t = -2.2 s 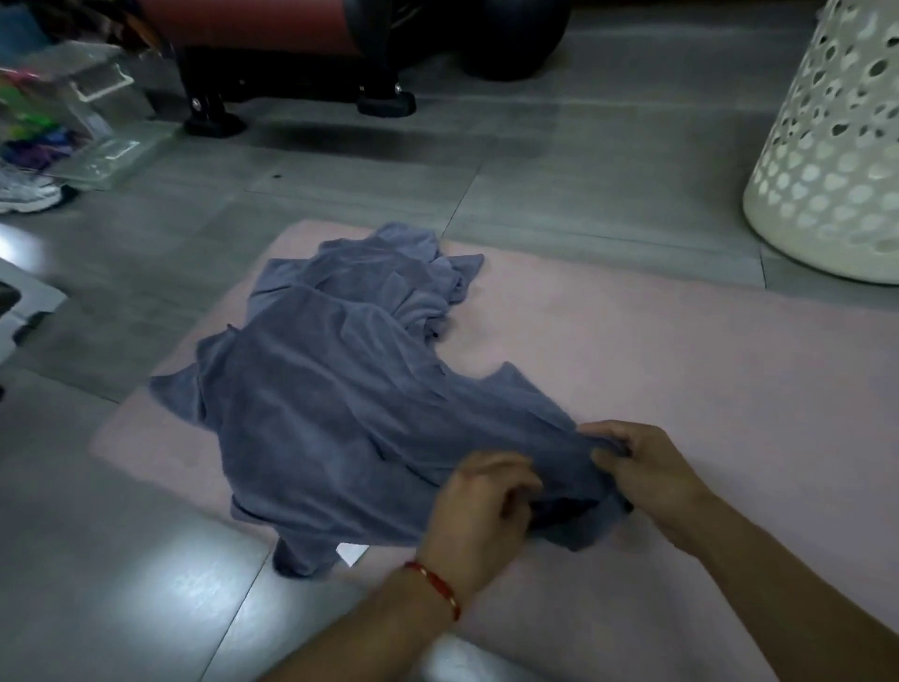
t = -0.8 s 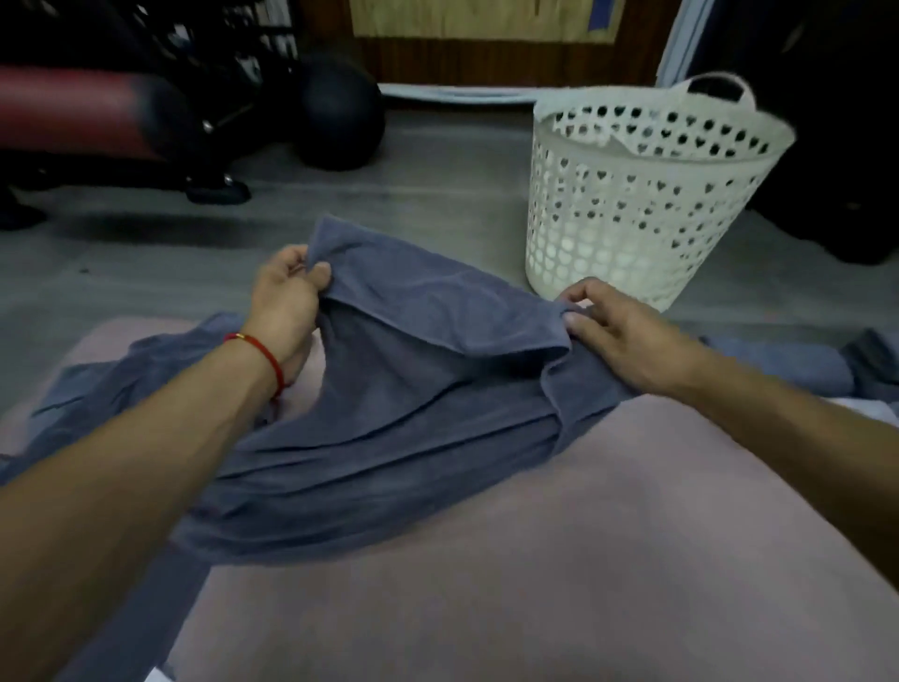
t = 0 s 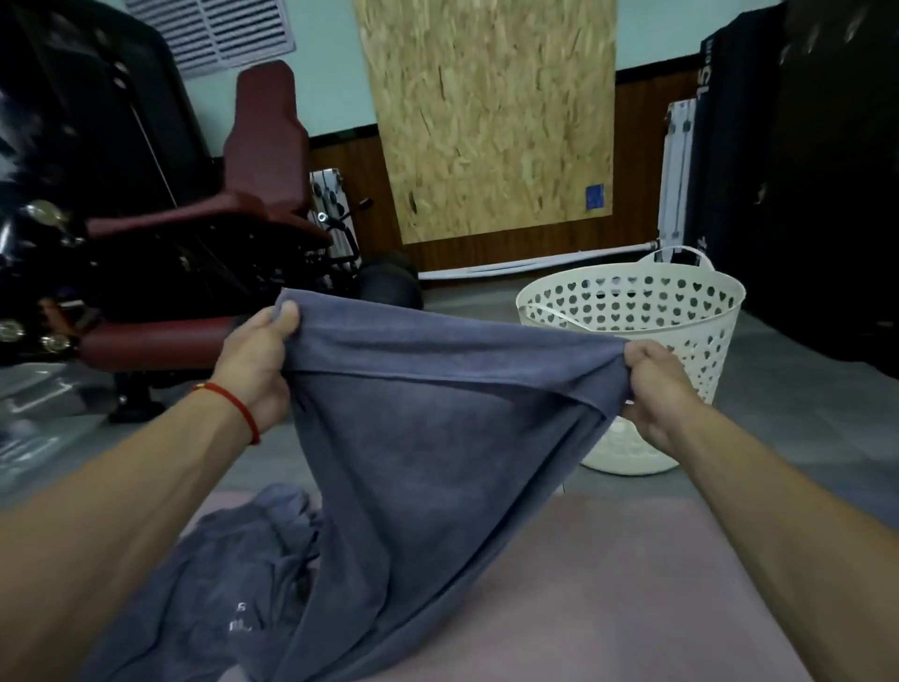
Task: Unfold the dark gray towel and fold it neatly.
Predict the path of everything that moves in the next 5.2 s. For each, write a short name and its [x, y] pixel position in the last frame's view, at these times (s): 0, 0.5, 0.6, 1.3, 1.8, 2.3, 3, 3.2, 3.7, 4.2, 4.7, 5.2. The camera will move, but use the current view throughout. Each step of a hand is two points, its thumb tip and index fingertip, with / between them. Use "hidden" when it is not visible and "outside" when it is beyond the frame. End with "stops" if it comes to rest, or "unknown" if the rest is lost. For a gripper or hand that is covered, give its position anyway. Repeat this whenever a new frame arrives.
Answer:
dark gray towel with white logo: [428, 457] [471, 389] [466, 390] [484, 525] outside outside outside outside outside outside outside outside
left hand: [297, 301]/[313, 306] [260, 210]/[279, 226] [251, 223]/[265, 242] [413, 301]/[417, 306] [862, 607]/[846, 615] outside outside outside outside outside/[317, 659] outside outside
right hand: [630, 349]/[615, 355] [661, 245]/[643, 248] [683, 223]/[664, 228] [711, 611]/[673, 605] outside outside outside outside outside outside/[331, 649] [434, 642]/[424, 646] [351, 541]/[344, 522]

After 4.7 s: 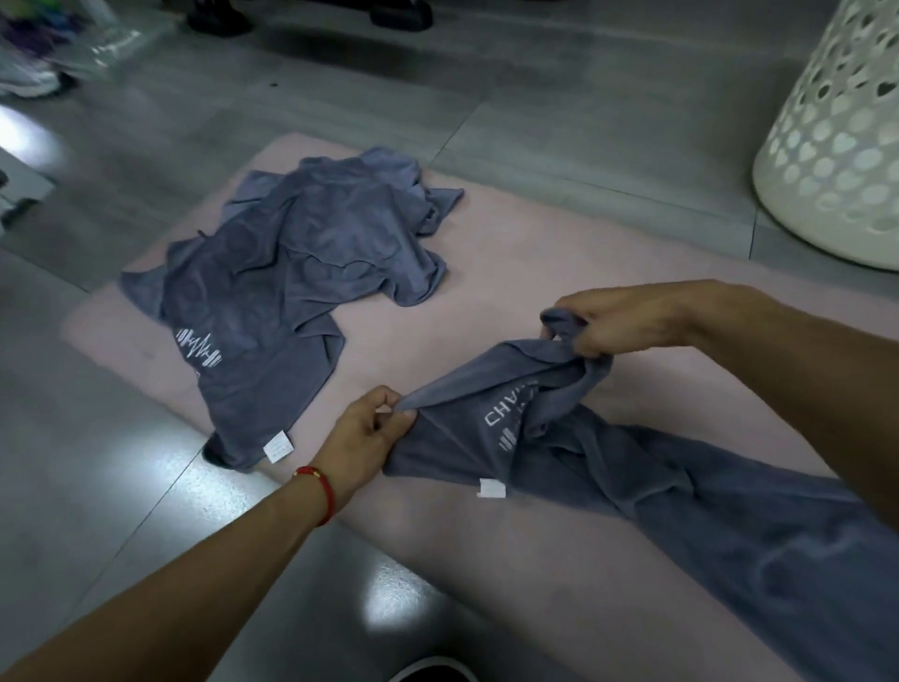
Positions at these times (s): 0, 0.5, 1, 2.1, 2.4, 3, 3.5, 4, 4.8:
dark gray towel with white logo: [660, 499] [561, 424] [593, 465] [584, 417] [594, 430] [606, 440] [634, 488] [629, 498] [718, 561]
crumpled pile of gray towels: [295, 274] [295, 274] [295, 274] [300, 240] [282, 276] stops
left hand: [412, 410]/[404, 424] [330, 400]/[337, 415] [311, 412]/[309, 410] [396, 275]/[399, 256] [392, 378]/[380, 356] [401, 450]/[396, 440] [363, 507]/[396, 494] [511, 611]/[515, 612] [878, 472]/[861, 456]
right hand: [588, 354]/[568, 354] [490, 224]/[482, 202] [523, 389]/[510, 348] [472, 405]/[481, 352] [471, 408]/[479, 351] [475, 516]/[460, 466] [599, 552]/[589, 505] outside/[613, 626] outside

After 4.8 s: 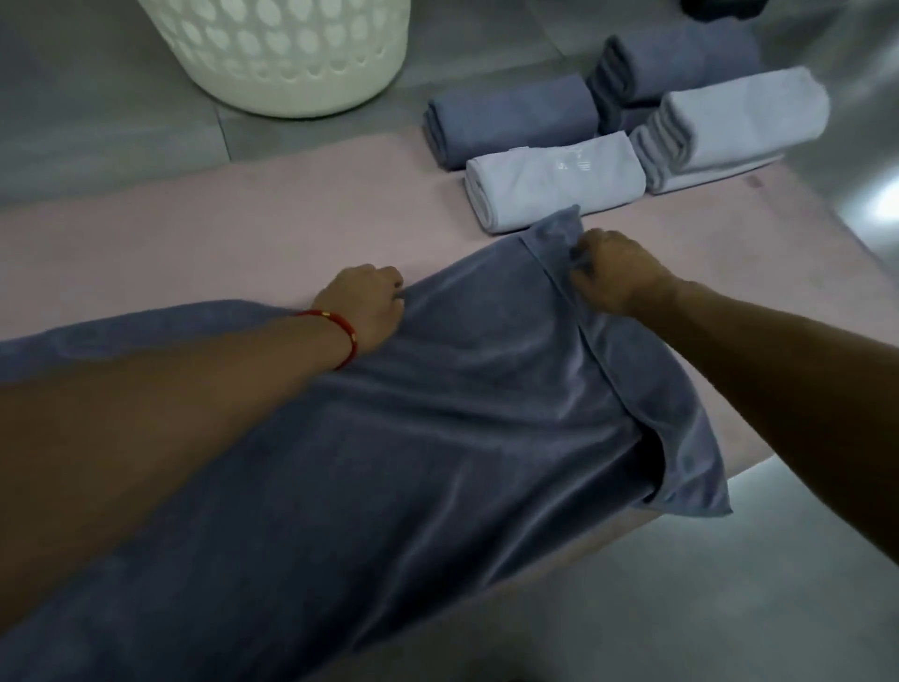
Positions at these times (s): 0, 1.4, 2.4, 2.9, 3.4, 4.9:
dark gray towel with white logo: [365, 457] [283, 443] [259, 494] [268, 452] [202, 467] [318, 458]
left hand: [399, 296]/[394, 287] [461, 599]/[491, 567] outside outside outside outside/[3, 374]
right hand: [572, 271]/[586, 257] [738, 442]/[737, 453] [207, 552]/[193, 512] [30, 630]/outside [23, 632]/outside [182, 590]/[149, 571]

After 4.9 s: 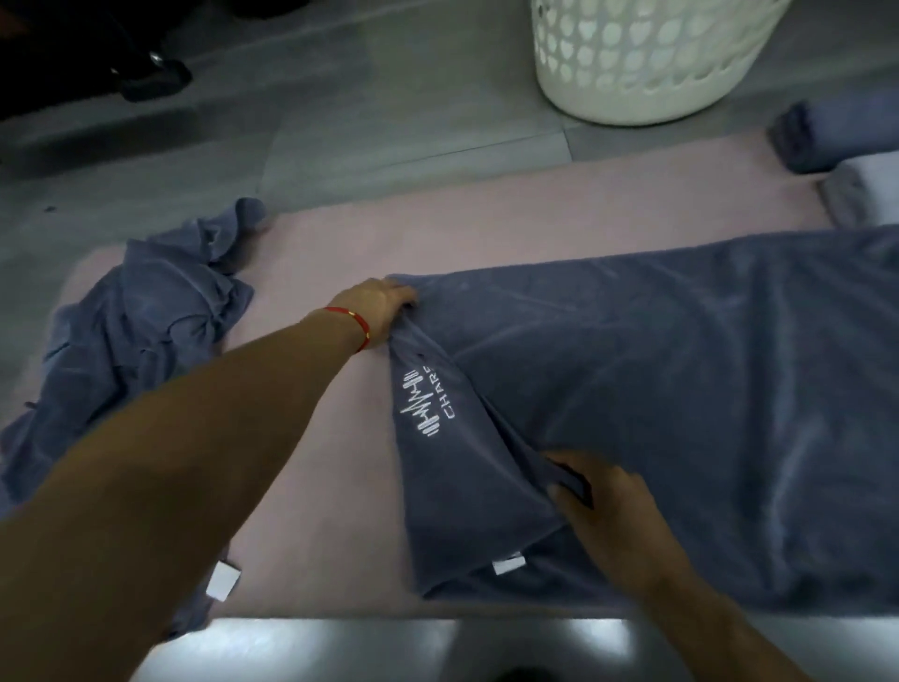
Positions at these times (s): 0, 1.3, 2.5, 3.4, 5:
dark gray towel with white logo: [660, 415] [874, 434] outside outside [561, 342]
left hand: [393, 320]/[413, 300] outside outside outside [399, 505]/[408, 475]
right hand: [555, 480]/[533, 457] outside unknown

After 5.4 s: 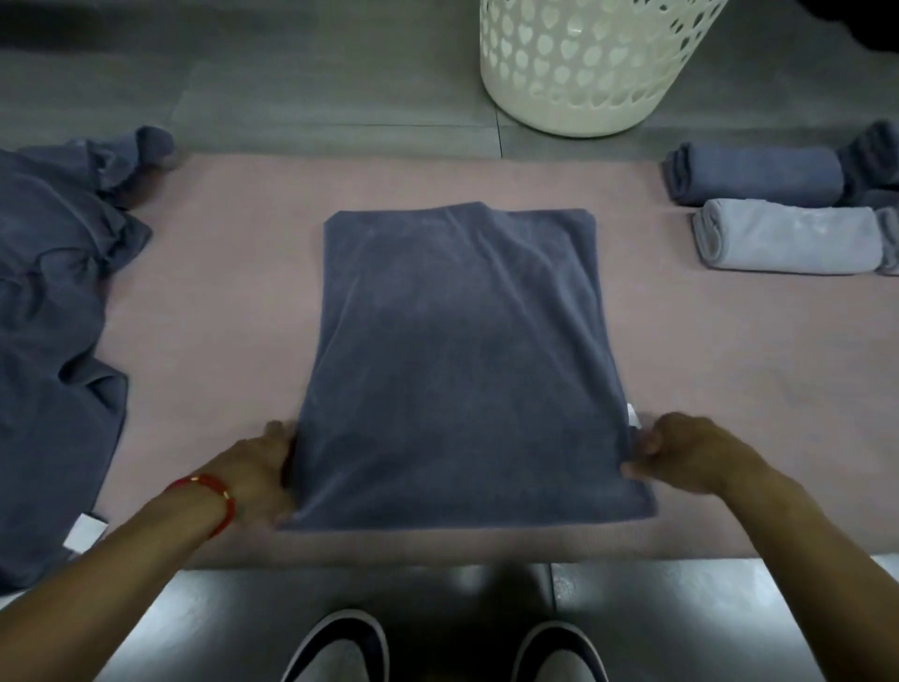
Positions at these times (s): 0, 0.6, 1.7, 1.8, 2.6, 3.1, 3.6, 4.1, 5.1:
dark gray towel with white logo: [466, 368] [467, 374] [465, 371] [471, 372] [467, 359] [465, 373] [471, 344] [466, 348] [462, 356]
right hand: [621, 468]/[644, 459] [571, 201]/[586, 220] [564, 205]/[576, 192] [492, 248]/[499, 223] [489, 255]/[503, 225] [561, 219]/[573, 205] [616, 153]/[627, 158] [630, 171]/[642, 158] [632, 420]/[637, 396]

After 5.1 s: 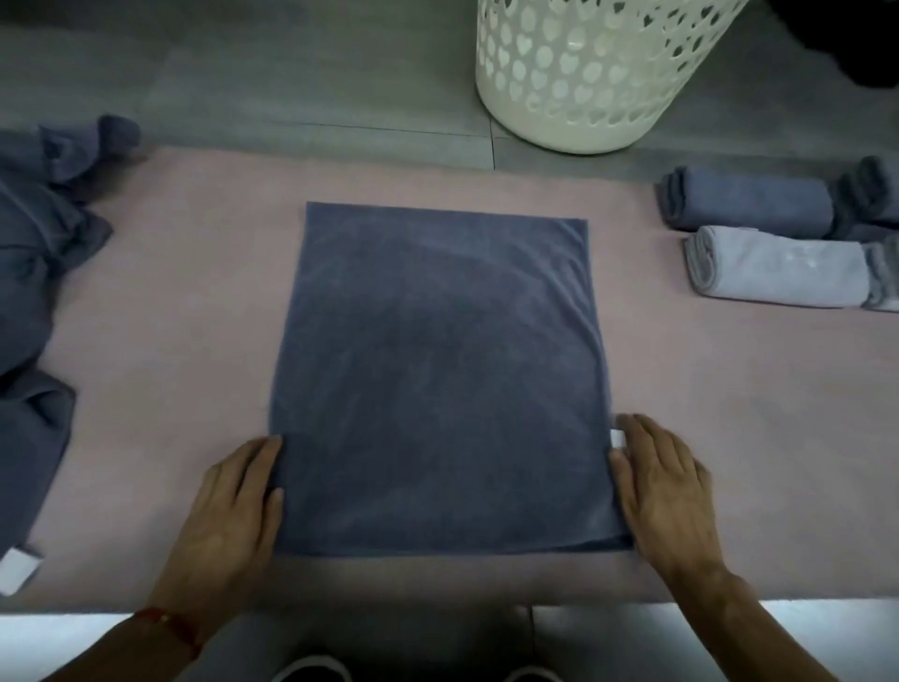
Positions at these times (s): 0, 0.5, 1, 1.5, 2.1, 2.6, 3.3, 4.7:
dark gray towel with white logo: [445, 380] [446, 380] [448, 379] [447, 383] [446, 397] [452, 314] [458, 294] [455, 292]
left hand: [279, 488]/[275, 445] [268, 506]/[264, 505] [281, 514]/[262, 507] [277, 516]/[256, 507] [212, 560]/[260, 505] [273, 263]/[282, 257] [333, 213]/[335, 195] [392, 257]/[393, 221]
right hand: [620, 454]/[625, 426] [611, 497]/[617, 501] [605, 501]/[622, 510] [619, 494]/[638, 482] [640, 546]/[619, 493] [629, 282]/[620, 298] [582, 236]/[594, 218] [560, 266]/[585, 242]

